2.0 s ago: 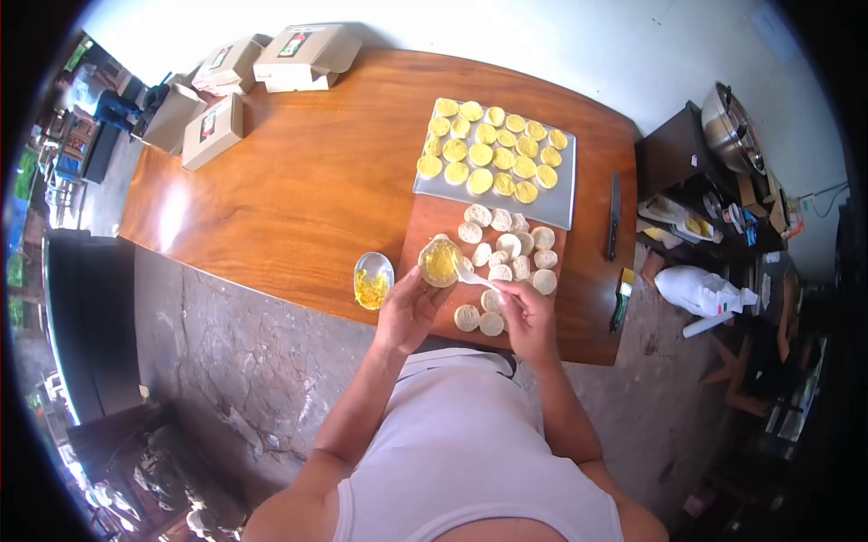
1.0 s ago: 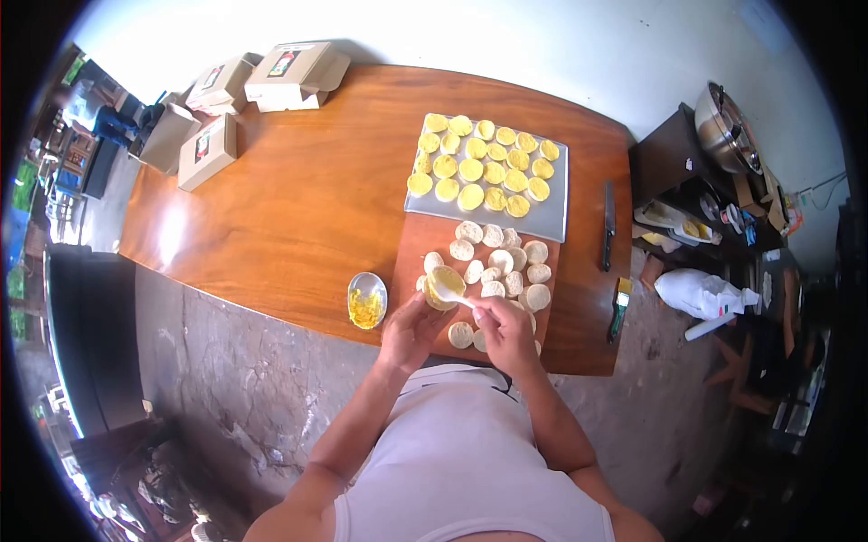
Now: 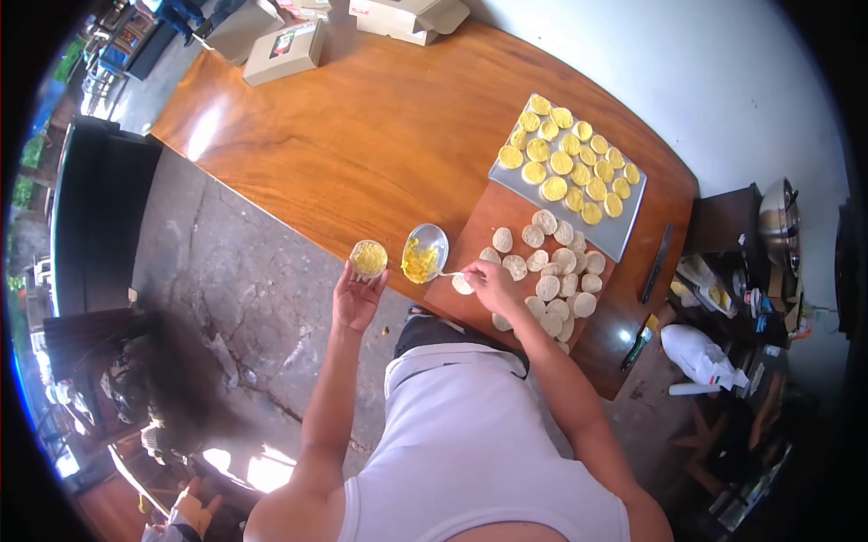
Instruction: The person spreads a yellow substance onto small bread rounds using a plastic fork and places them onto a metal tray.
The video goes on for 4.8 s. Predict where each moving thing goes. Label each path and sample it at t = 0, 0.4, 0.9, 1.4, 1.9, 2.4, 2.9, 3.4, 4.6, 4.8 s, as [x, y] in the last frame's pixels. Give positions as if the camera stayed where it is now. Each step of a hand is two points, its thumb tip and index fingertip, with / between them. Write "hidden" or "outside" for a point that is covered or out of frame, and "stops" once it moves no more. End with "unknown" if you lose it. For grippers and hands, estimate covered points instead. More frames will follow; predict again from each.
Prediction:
white plastic fork: [449, 274] [441, 266] [434, 269] [428, 266] [426, 267] [434, 265] [480, 257] [520, 286] [543, 306] [561, 291]
bread round with yellow spread: [368, 257] [378, 261] [386, 250] [388, 249] [389, 249] [378, 245] [449, 243] [502, 250] [522, 257] [524, 268]
left hand: [347, 263]/[365, 252] [362, 259]/[375, 255] [371, 250]/[385, 246] [373, 249]/[386, 246] [374, 250]/[386, 245] [363, 247]/[375, 243] [425, 241]/[447, 238] [479, 247]/[496, 244] [507, 265]/[516, 240] [506, 276]/[520, 248]
right hand: [467, 273]/[466, 272] [454, 261]/[452, 266] [445, 266]/[444, 269] [437, 264]/[438, 265] [435, 266]/[432, 270] [448, 266]/[443, 271] [503, 278]/[501, 266] [538, 308]/[538, 295] [569, 327]/[566, 314] [584, 316]/[579, 303]

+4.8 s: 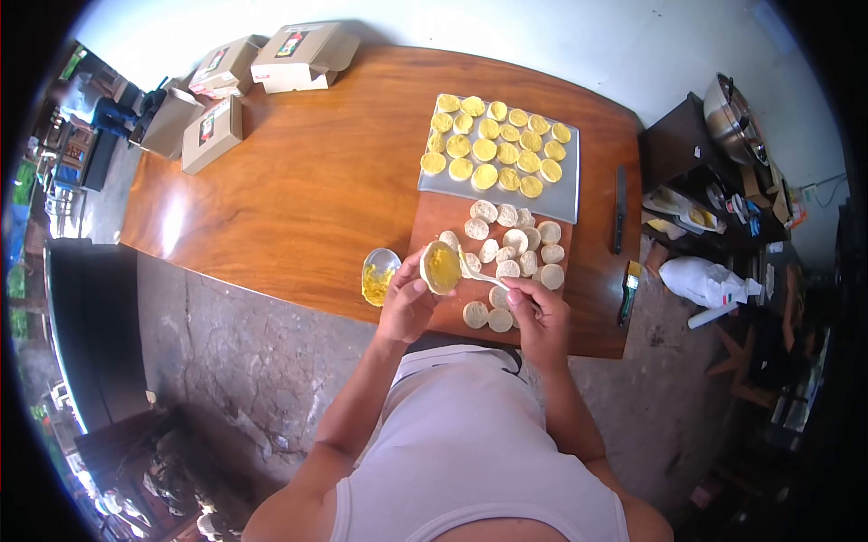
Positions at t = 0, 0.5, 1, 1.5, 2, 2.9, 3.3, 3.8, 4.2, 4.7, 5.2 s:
white plastic fork: [480, 276] [471, 292] [480, 282] [471, 290] [479, 287] [472, 302] [475, 292] [492, 287] [484, 285] [490, 291] [485, 299]
bread round with yellow spread: [441, 267] [450, 279] [451, 283] [457, 288] [450, 293] [452, 287] [456, 289] [452, 286] [465, 284] [454, 295] [460, 298]
left hand: [421, 280]/[435, 249] [438, 296]/[448, 260] [434, 301]/[441, 258] [433, 295]/[456, 274] [423, 301]/[449, 275] [428, 294]/[448, 268] [437, 298]/[456, 274] [430, 302]/[450, 268] [453, 301]/[464, 265] [431, 308]/[452, 276] [441, 314]/[462, 279]
right hand: [511, 293]/[504, 282] [500, 302]/[485, 299] [505, 303]/[501, 288] [500, 304]/[490, 291] [510, 300]/[502, 285] [502, 311]/[488, 304] [501, 313]/[494, 295] [523, 306]/[514, 290] [509, 303]/[503, 286] [519, 304]/[506, 293] [517, 312]/[509, 300]

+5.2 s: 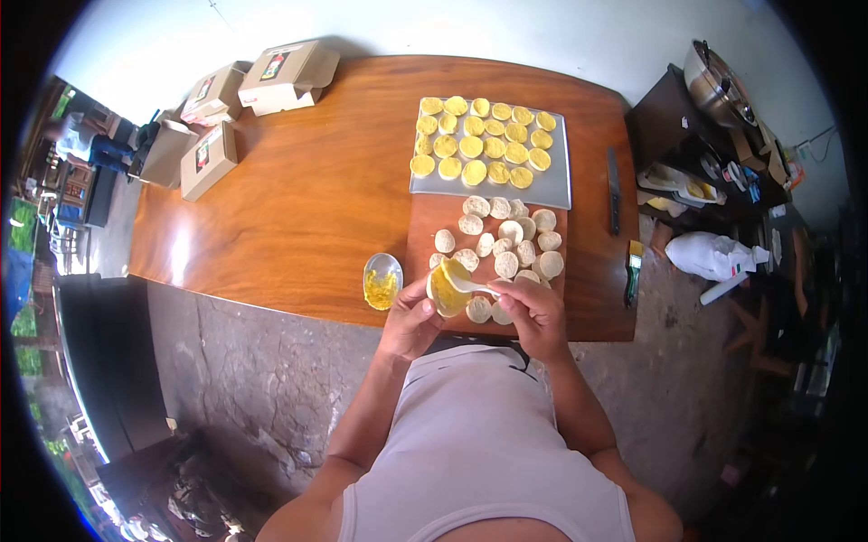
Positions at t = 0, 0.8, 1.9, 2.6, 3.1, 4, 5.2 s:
white plastic fork: [473, 286] [489, 275] [470, 288] [479, 283] [494, 269] [474, 279] [475, 271]
bread round with yellow spread: [449, 287] [450, 290] [432, 257] [435, 254] [439, 259] [452, 266] [441, 259]
left hand: [430, 304]/[450, 269] [435, 318]/[441, 276] [431, 285]/[421, 224] [430, 282]/[430, 226] [436, 287]/[434, 231] [445, 293]/[447, 238] [434, 273]/[438, 231]
right hand: [507, 295]/[497, 284] [515, 283]/[505, 287] [504, 311]/[501, 291] [515, 293]/[504, 279] [533, 277]/[521, 268] [508, 289]/[496, 275] [510, 284]/[500, 271]

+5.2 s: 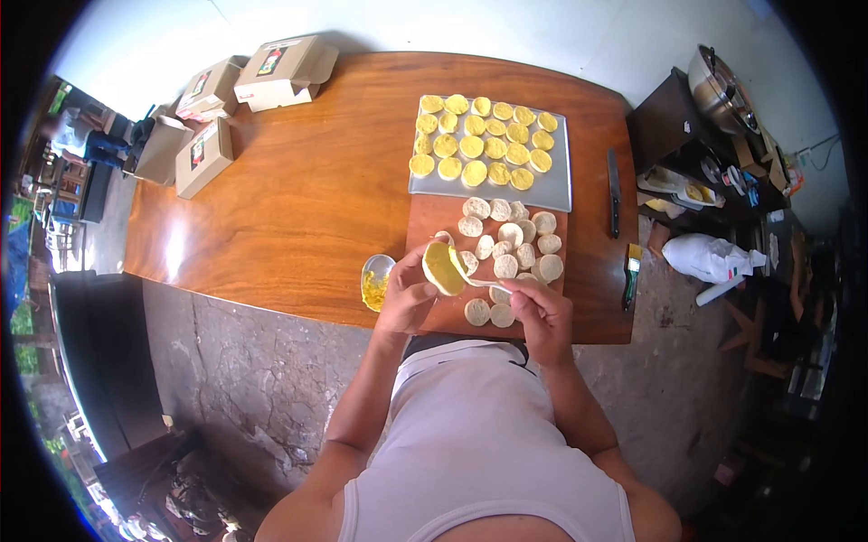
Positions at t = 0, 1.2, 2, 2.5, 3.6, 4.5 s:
white plastic fork: [479, 282] [474, 284] [470, 289] [468, 296] [474, 303] [460, 298]
bread round with yellow spread: [443, 267] [455, 283] [451, 289] [450, 283] [434, 285] [435, 276]
left hand: [436, 282]/[440, 238] [441, 301]/[450, 251] [433, 301]/[450, 254] [434, 296]/[446, 252] [413, 297]/[435, 255] [416, 289]/[429, 244]
right hand: [514, 295]/[504, 282] [506, 299]/[496, 283] [505, 297]/[493, 285] [496, 302]/[481, 294] [506, 309]/[494, 300] [490, 308]/[477, 299]

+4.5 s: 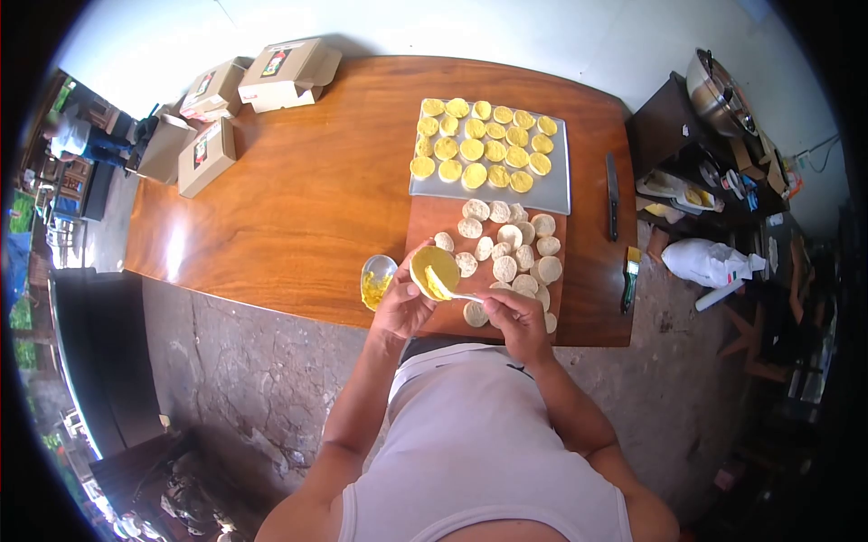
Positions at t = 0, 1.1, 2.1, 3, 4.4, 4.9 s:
white plastic fork: [458, 294] [490, 264] [469, 279] [454, 294] [499, 282] [548, 299]
bread round with yellow spread: [434, 272] [431, 279] [428, 292] [428, 291] [407, 253] [478, 216]
left hand: [415, 285]/[428, 241] [409, 290]/[430, 245] [403, 299]/[430, 267] [407, 301]/[428, 268] [384, 257]/[408, 246] [465, 213]/[480, 211]
right hand: [488, 304]/[476, 296] [518, 274]/[506, 266] [505, 283]/[494, 276] [486, 301]/[474, 292] [522, 295]/[512, 290] [563, 318]/[554, 313]

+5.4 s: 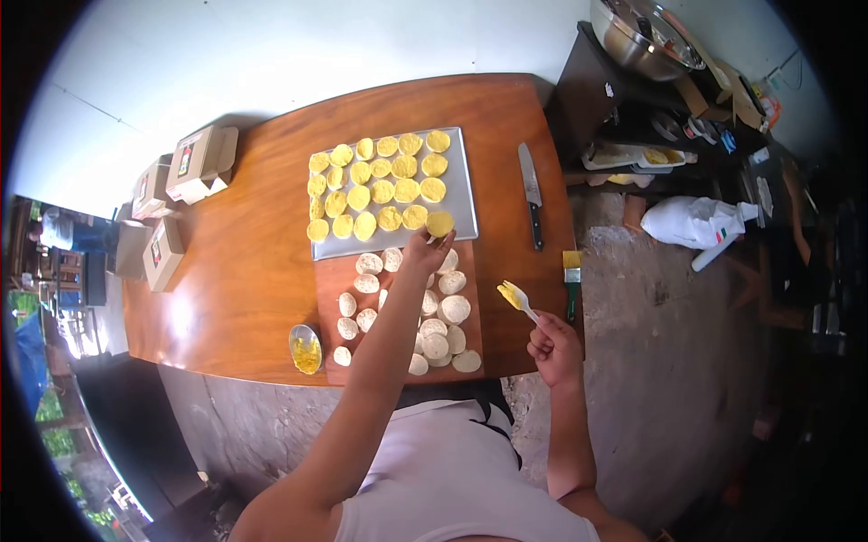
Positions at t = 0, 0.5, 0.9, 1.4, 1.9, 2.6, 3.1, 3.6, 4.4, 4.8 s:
white plastic fork: [523, 304] [541, 293] [540, 278] [514, 290] [426, 295] [480, 375] [520, 355] [433, 332] [269, 388] [267, 400]
plain bread round: [448, 260] [448, 260] [448, 260] [448, 260] [448, 260] [448, 260] [446, 261] [350, 316] [260, 387] [265, 388]
left hand: [426, 224]/[437, 218] [407, 221]/[430, 227] [410, 222]/[428, 228] [392, 272]/[406, 275] [323, 368]/[332, 377] [429, 265]/[427, 261] [441, 267]/[436, 249] [339, 319]/[344, 296] [241, 373]/[255, 358] [244, 373]/[260, 358]
right hand: [544, 318]/[534, 312] [561, 306]/[550, 301] [560, 291]/[550, 286] [534, 303]/[522, 299] [442, 315]/[428, 311] [492, 395]/[480, 386] [535, 372]/[523, 364] [454, 346]/[440, 341] [290, 402]/[278, 391] [292, 416]/[277, 407]

